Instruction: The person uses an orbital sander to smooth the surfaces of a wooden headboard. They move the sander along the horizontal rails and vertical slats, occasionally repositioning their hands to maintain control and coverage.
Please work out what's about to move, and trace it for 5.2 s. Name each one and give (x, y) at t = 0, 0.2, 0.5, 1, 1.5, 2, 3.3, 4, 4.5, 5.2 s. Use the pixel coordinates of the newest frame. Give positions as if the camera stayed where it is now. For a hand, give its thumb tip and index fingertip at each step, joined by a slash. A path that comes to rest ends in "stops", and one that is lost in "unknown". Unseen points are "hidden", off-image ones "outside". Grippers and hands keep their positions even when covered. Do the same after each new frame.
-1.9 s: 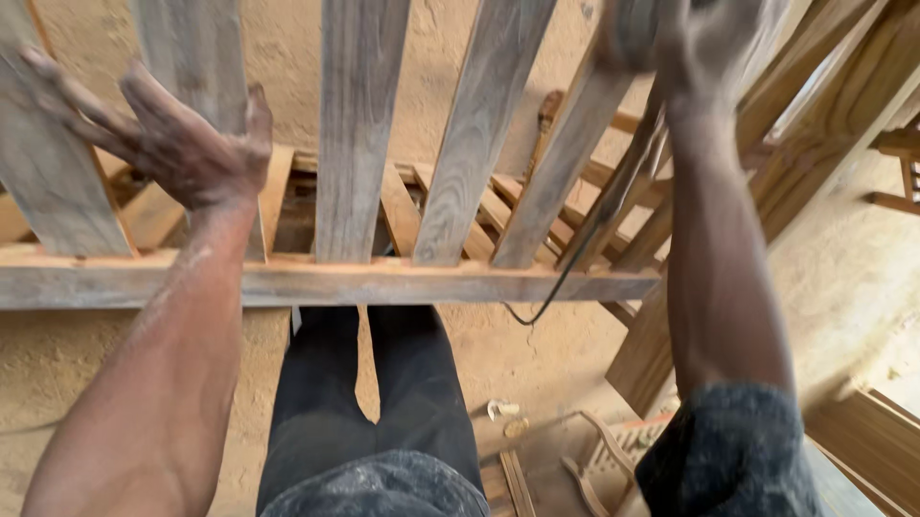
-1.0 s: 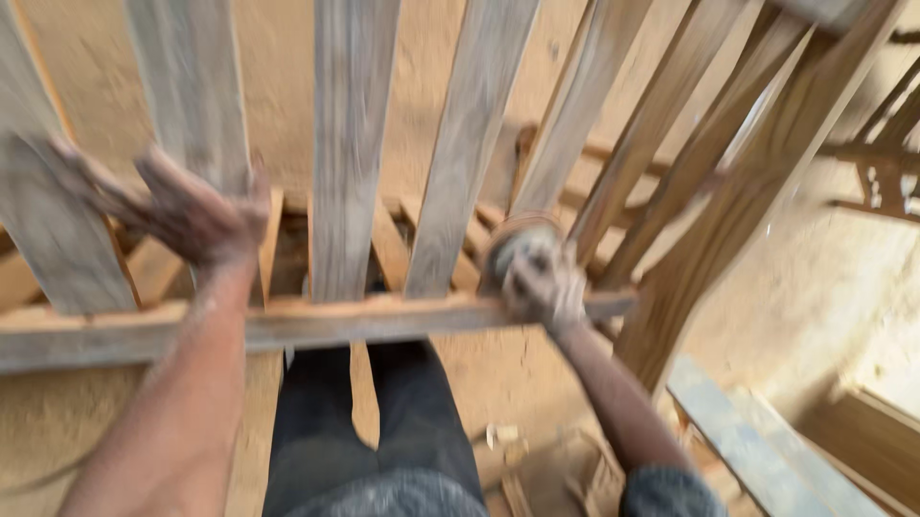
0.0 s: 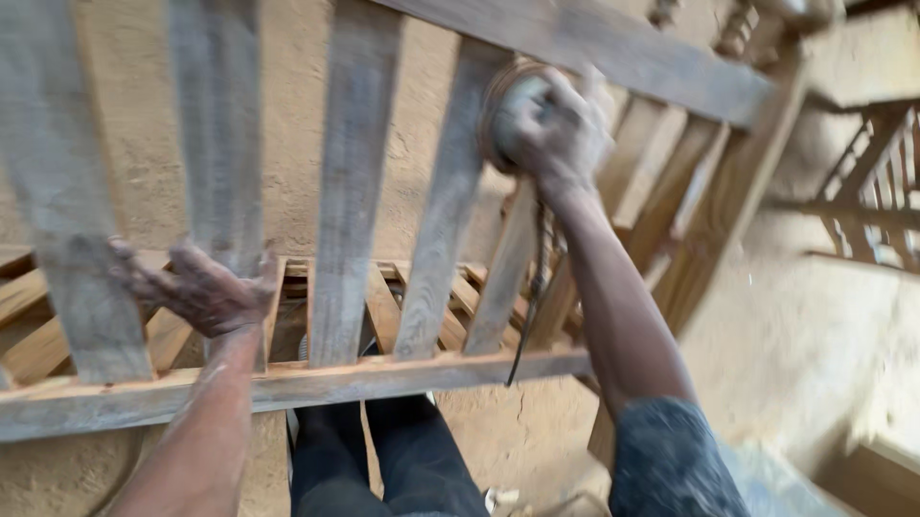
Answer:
orbital sander with orange disc: (523, 118) (529, 127) (599, 138) (565, 131) (567, 130) (592, 147) (552, 124) (560, 115) (607, 130) (592, 218)
left hand: (266, 251)/(191, 244) (265, 248)/(190, 239) (271, 243)/(200, 234) (255, 251)/(178, 239) (261, 249)/(189, 241) (268, 250)/(191, 242) (260, 255)/(183, 238) (268, 234)/(196, 230) (274, 232)/(202, 220) (234, 257)/(167, 248)
right hand: (540, 112)/(546, 90) (548, 115)/(557, 106) (613, 129)/(621, 129) (573, 135)/(584, 135) (581, 118)/(591, 114) (601, 138)/(611, 126) (561, 101)/(570, 103) (576, 89)/(580, 82) (616, 112)/(627, 112) (602, 208)/(621, 209)

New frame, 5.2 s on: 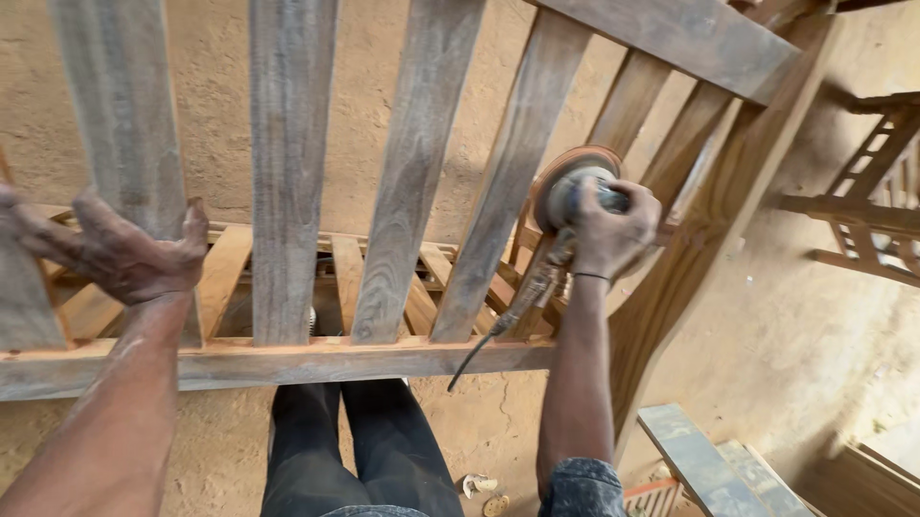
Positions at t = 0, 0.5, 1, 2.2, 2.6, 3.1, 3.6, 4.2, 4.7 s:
orbital sander with orange disc: (581, 197) (578, 220) (543, 88) (455, 301) (519, 91) (454, 317) (501, 332) (554, 120) (534, 312)
left hand: (185, 221)/(106, 207) (178, 214)/(107, 209) (191, 220)/(117, 217) (227, 195)/(141, 174) (214, 211)/(125, 176) (206, 215)/(117, 186) (196, 229)/(107, 198) (185, 211)/(81, 192) (242, 201)/(132, 167)
right hand: (592, 186)/(613, 188) (567, 225)/(616, 210) (531, 97)/(563, 71) (464, 330)/(430, 321) (499, 122)/(516, 83) (441, 340)/(434, 324) (495, 342)/(516, 329) (559, 109)/(586, 93) (519, 308)/(536, 305)

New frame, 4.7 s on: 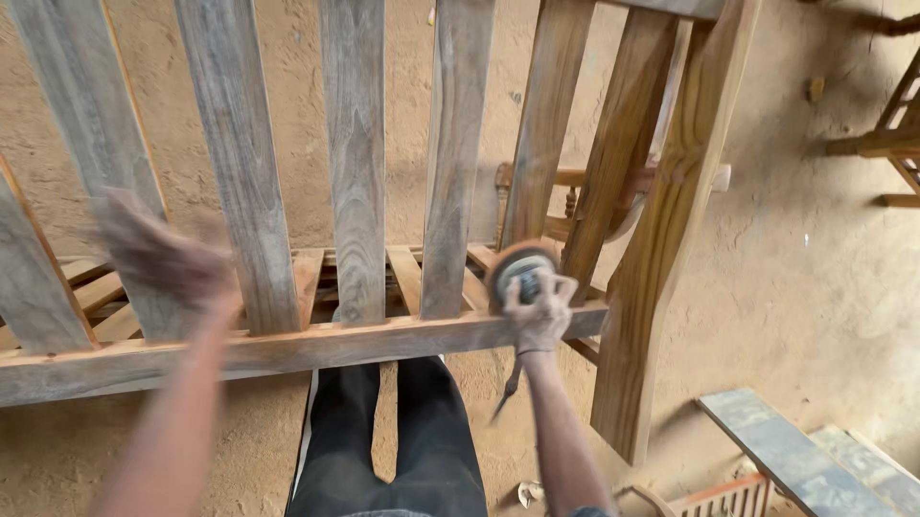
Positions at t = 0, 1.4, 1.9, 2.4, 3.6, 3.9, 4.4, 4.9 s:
orbital sander with orange disc: (525, 280) (522, 277) (526, 57) (523, 60) (533, 57) (596, 69) (521, 224) (524, 275)
left hand: (225, 206)/(128, 187) (390, 249)/(323, 229) (387, 254)/(324, 234) (392, 249)/(332, 230) (384, 250)/(321, 233) stops
right hand: (510, 278)/(526, 273) (514, 277)/(520, 263) (525, 57)/(546, 37) (525, 55)/(548, 23) (532, 57)/(554, 35) (588, 60)/(616, 43) (516, 223)/(536, 200) (515, 268)/(521, 248)

